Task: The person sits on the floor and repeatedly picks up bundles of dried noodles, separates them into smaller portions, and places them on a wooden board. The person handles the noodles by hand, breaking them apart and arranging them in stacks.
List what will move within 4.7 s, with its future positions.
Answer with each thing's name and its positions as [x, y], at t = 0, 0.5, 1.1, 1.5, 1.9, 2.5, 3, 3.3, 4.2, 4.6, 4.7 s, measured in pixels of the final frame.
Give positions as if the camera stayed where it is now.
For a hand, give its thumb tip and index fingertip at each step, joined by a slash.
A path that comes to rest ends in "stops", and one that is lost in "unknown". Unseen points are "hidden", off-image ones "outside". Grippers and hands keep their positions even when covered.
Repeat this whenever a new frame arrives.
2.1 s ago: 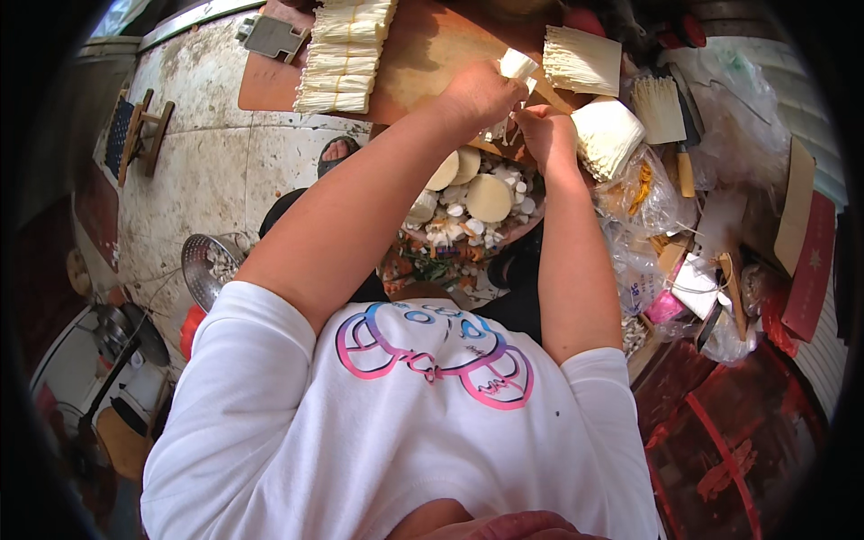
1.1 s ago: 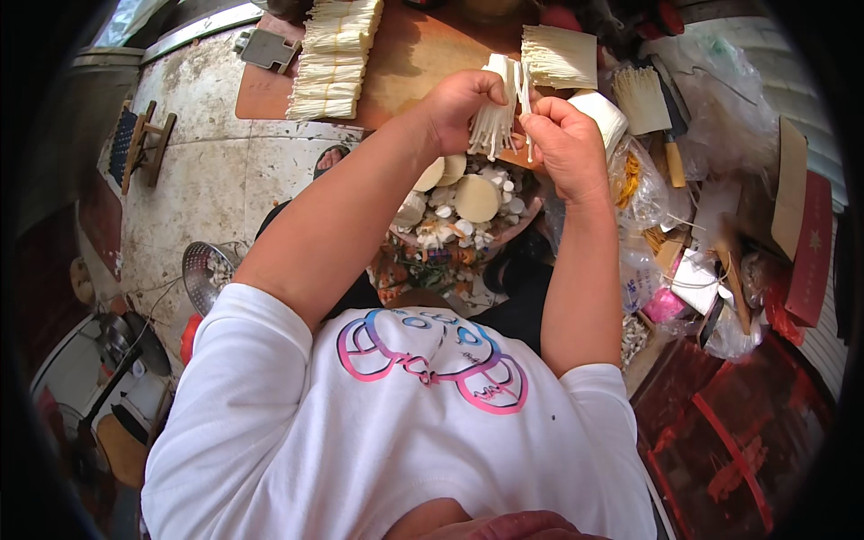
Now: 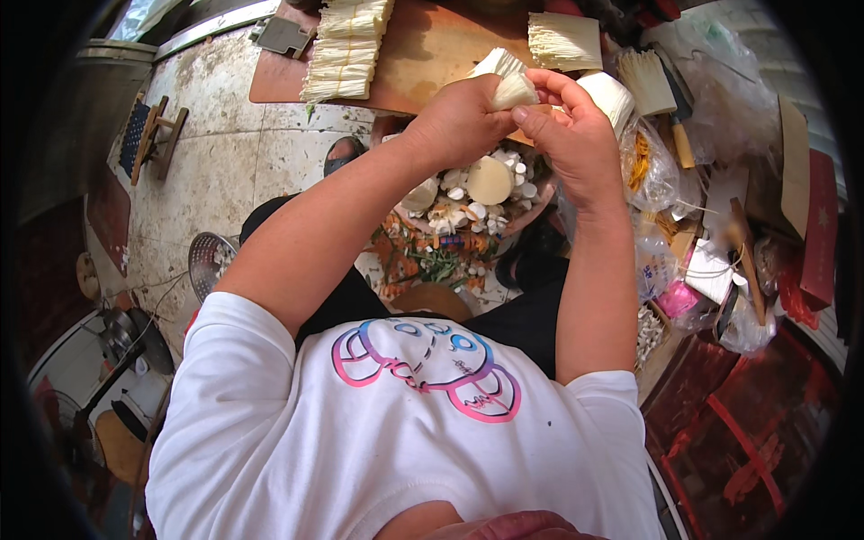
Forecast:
small bundle of white strands: [510, 94] [515, 118] [488, 92] [496, 100] [492, 100] [500, 103] [522, 138] [525, 133] [424, 71] [335, 37] [338, 35]
thin yellow rubber band: hidden hidden [523, 104] [530, 109] [542, 121] [536, 89] [525, 129] [514, 131] hidden hidden hidden
left hand: [517, 118]/[511, 111] [528, 152]/[513, 142] [515, 79]/[519, 98] [524, 96]/[524, 112] [517, 86]/[524, 99] [523, 123]/[517, 129] [520, 184]/[522, 145] [524, 187]/[524, 138] [429, 75]/[433, 70] [340, 53]/[343, 35] [344, 49]/[347, 31]
right hand: [522, 105]/[527, 77] [519, 120]/[520, 99] [532, 108]/[527, 108] [534, 120]/[530, 120] [582, 115]/[563, 113] [528, 110]/[548, 71] [517, 146]/[521, 121] [516, 145]/[522, 121] [526, 120]/[548, 83] [482, 179]/[489, 134] [485, 185]/[489, 140]

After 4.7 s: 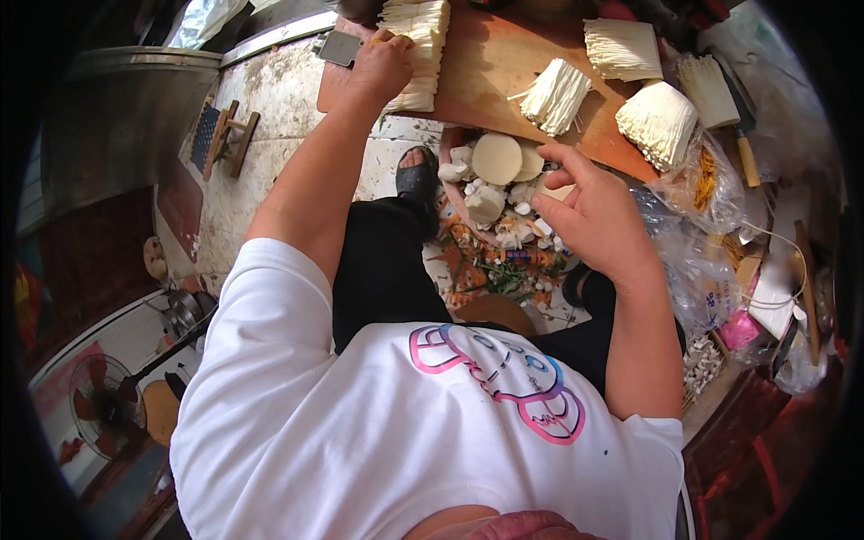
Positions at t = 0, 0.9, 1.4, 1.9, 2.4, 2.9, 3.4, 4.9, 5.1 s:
thick bundle of white strands: [555, 96] [555, 96] [555, 96] [555, 96] [555, 96] [555, 96] [555, 96] [575, 88] [587, 96]
left hand: [405, 61]/[407, 43] [396, 51]/[397, 41] [434, 125]/[450, 107] [447, 112]/[458, 101] [453, 111]/[465, 105] [465, 110]/[481, 102] [517, 90]/[521, 83] [575, 88]/[577, 75] [584, 103]/[587, 79]
right hand: [543, 202]/[549, 156] [522, 205]/[520, 180] [687, 204]/[700, 174] [772, 358]/[779, 364] [792, 324]/[806, 338] [738, 320]/[761, 318] [680, 204]/[691, 177] [611, 95]/[623, 73] [593, 123]/[598, 97]

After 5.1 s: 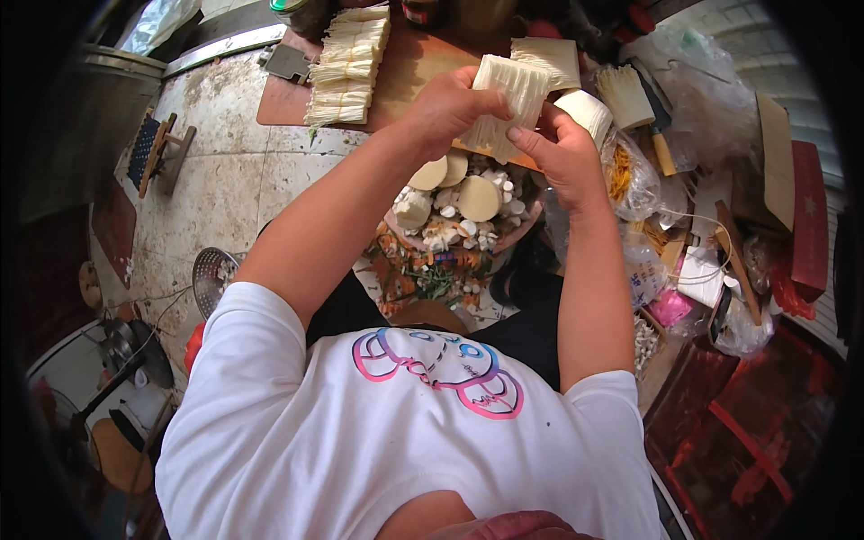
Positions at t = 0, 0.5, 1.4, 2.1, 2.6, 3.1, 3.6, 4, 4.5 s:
thick bundle of white strands: [509, 104] [510, 116] [540, 127] [509, 107] [513, 135] [522, 141] stops
left hand: [506, 110]/[510, 90] [510, 127]/[515, 94] [439, 105]/[410, 77] [539, 112]/[536, 107] [529, 164]/[526, 159] [534, 178]/[531, 179] [533, 180]/[531, 176] [529, 182]/[528, 175] [533, 182]/[532, 185]
right hand: [514, 126]/[519, 105] [512, 136]/[512, 124] [534, 134]/[527, 124] [519, 145]/[517, 132] [527, 133]/[526, 114] [532, 133]/[531, 119] [530, 129]/[523, 116] [529, 135]/[525, 116] [531, 140]/[529, 126]

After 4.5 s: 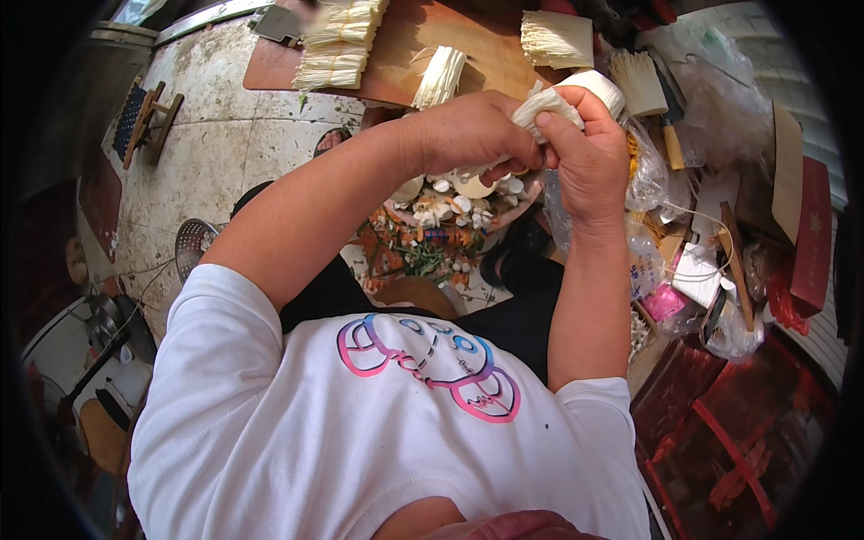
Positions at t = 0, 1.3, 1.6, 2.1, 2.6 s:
thick bundle of white strands: [535, 119] [511, 163] [525, 139] [490, 94] [485, 80]
left hand: [542, 161]/[539, 164] [508, 230]/[526, 204] [535, 183]/[536, 180] [526, 102]/[527, 111] [517, 104]/[515, 94]
right hand: [544, 114]/[541, 100] [533, 173]/[520, 116] [535, 145]/[534, 110] [553, 101]/[550, 84] [566, 102]/[551, 103]

